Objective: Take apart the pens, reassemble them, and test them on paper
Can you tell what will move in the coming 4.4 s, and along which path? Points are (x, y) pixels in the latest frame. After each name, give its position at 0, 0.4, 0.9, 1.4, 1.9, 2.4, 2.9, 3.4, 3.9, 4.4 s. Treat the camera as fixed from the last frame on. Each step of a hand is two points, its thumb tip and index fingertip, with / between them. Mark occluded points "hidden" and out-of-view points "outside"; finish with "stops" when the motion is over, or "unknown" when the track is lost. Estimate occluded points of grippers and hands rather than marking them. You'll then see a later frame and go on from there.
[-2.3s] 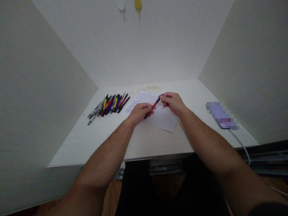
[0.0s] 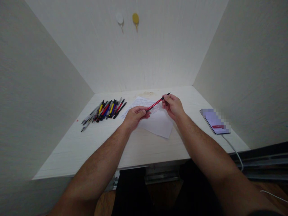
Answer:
red pen with black grip: (158, 103) (157, 103) (157, 103) (157, 103) (167, 101) (161, 102) (153, 111) stops
left hand: (148, 111)/(148, 109) (147, 111)/(147, 109) (147, 111)/(147, 108) (147, 112)/(147, 109) (141, 112)/(142, 110) (144, 115)/(146, 112) stops
right hand: (163, 95)/(165, 100) (163, 96)/(165, 100) (163, 95)/(165, 99) (163, 96)/(164, 99) (168, 96)/(171, 92) (152, 106)/(152, 106) (146, 116)/(146, 117) (146, 117)/(145, 118) (147, 116)/(147, 118) (148, 115)/(149, 118)

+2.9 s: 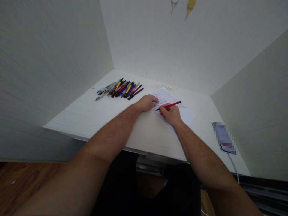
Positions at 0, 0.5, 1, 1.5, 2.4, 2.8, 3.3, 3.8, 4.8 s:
red pen with black grip: (169, 106) (168, 107) (169, 106) (170, 106) (171, 106) (169, 107) (170, 106) (184, 102) (176, 103)
left hand: (155, 105)/(159, 103) (155, 105)/(159, 104) (155, 105)/(159, 104) (155, 105)/(159, 103) (155, 105)/(158, 103) (155, 105)/(158, 103) (155, 105)/(158, 103) (155, 105)/(158, 103) (166, 117)/(168, 113)
right hand: (161, 108)/(160, 109) (160, 108)/(158, 110) (162, 108)/(160, 110) (163, 108)/(162, 111) (164, 108)/(163, 110) (162, 108)/(160, 109) (163, 109)/(161, 111) (175, 102)/(174, 101) (180, 97)/(185, 95)

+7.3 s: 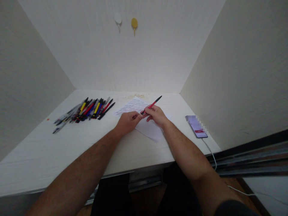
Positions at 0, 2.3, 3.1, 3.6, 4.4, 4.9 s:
red pen with black grip: (151, 106) (185, 104) (189, 105) stops
black pen (barrel): (107, 110) (107, 110) (107, 110) (110, 109) (111, 111) (129, 109)
left hand: (142, 116)/(141, 119) (140, 119)/(139, 122) (111, 109)/(111, 108) (111, 114)/(109, 111) (110, 117)/(109, 113) (126, 113)/(128, 110)
right hand: (144, 109)/(145, 110) (187, 106)/(187, 106) (150, 110)/(150, 111) (148, 110)/(147, 111) (150, 113)/(149, 112) (148, 118)/(147, 116)

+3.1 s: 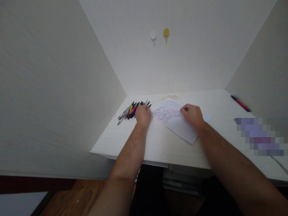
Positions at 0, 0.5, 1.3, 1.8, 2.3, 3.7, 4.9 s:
black pen (barrel): (149, 107) (148, 108) (149, 110) (162, 108) (172, 113) (173, 111) (175, 112)
left hand: (148, 108)/(148, 108) (148, 112)/(147, 110) (148, 114)/(147, 111) (160, 111)/(161, 109) (170, 117)/(171, 113) (171, 115)/(170, 114) (172, 114)/(175, 116)
right hand: (183, 109)/(183, 111) (181, 109)/(180, 111) (183, 112)/(182, 111) (180, 117)/(180, 116) (177, 106)/(178, 108) (181, 100)/(183, 107) (182, 103)/(180, 101)

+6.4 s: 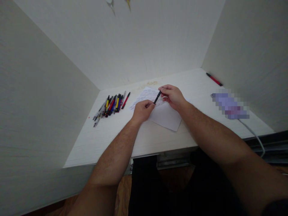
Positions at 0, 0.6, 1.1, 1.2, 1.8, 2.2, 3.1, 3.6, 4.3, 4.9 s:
black pen (barrel): (156, 101) (154, 100) (156, 100) (156, 100) (153, 106) (153, 104) (151, 104) (153, 104) (151, 110) (151, 107)
black pen tip section: hidden hidden hidden hidden (161, 92) (165, 86) (163, 103) stops
thin pen ink refill: hidden hidden hidden hidden hidden (159, 95) (155, 93) (166, 88) (160, 102) (160, 104)
left hand: (154, 105)/(154, 107) (155, 105)/(152, 104) (155, 105)/(154, 106) (155, 105)/(155, 107) (155, 105)/(155, 107) (154, 106)/(154, 107) (154, 104)/(153, 104) (154, 105)/(154, 105) (151, 113)/(153, 111) (150, 108)/(153, 105)
right hand: (159, 89)/(160, 90) (159, 87)/(159, 89) (158, 89)/(162, 91) (159, 89)/(162, 90) (161, 87)/(161, 86) (166, 78)/(168, 81) (159, 96)/(159, 96) (169, 78)/(171, 82) (161, 103)/(161, 105) (163, 104)/(164, 105)

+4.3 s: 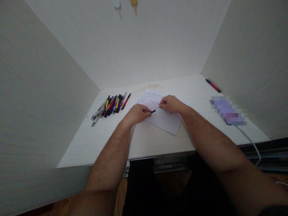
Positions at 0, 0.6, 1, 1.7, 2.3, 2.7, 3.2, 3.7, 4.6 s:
thin pen ink refill: (160, 105) (160, 106) (160, 106) (165, 103) (162, 114) stops
left hand: (151, 115)/(152, 114) (150, 110)/(153, 107) (149, 108)/(151, 107) (150, 109)/(151, 108) (147, 108)/(148, 109) (147, 108)/(148, 107) (144, 119)/(146, 114) (146, 124)/(145, 119) (141, 122)/(144, 118)
right hand: (161, 106)/(161, 108) (163, 107)/(163, 108) (161, 107)/(163, 107) (166, 107)/(166, 108) (171, 96)/(173, 99) (174, 100)/(173, 100) (180, 114)/(180, 113) (176, 122)/(177, 117) (175, 122)/(175, 117)

